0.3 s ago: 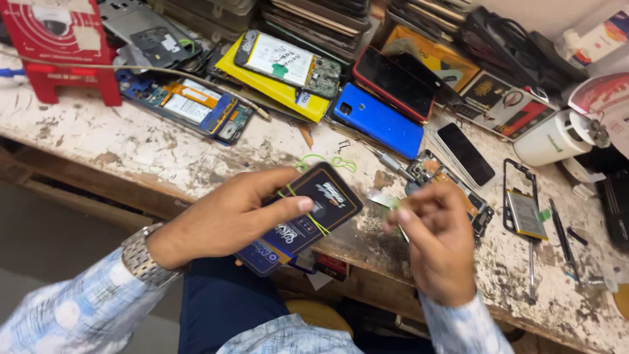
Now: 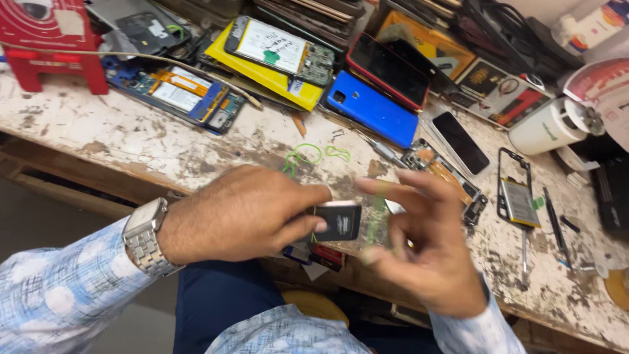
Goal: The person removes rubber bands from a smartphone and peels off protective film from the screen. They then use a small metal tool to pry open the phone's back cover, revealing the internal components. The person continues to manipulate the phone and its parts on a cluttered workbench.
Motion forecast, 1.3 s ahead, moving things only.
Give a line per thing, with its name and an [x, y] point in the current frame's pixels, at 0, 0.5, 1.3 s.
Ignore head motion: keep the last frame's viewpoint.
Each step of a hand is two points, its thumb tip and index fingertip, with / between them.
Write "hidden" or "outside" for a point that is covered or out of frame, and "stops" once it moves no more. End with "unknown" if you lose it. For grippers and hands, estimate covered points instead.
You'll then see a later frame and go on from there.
smartphone with black printed screen film: [322, 221] [285, 187] [333, 220]
green rubber band: [374, 219] [358, 192] [379, 221]
left hand: [323, 230]/[324, 206] [276, 157]/[302, 150] [330, 201]/[350, 189]
right hand: [372, 253]/[400, 179] [455, 267]/[449, 239] [499, 280]/[465, 245]

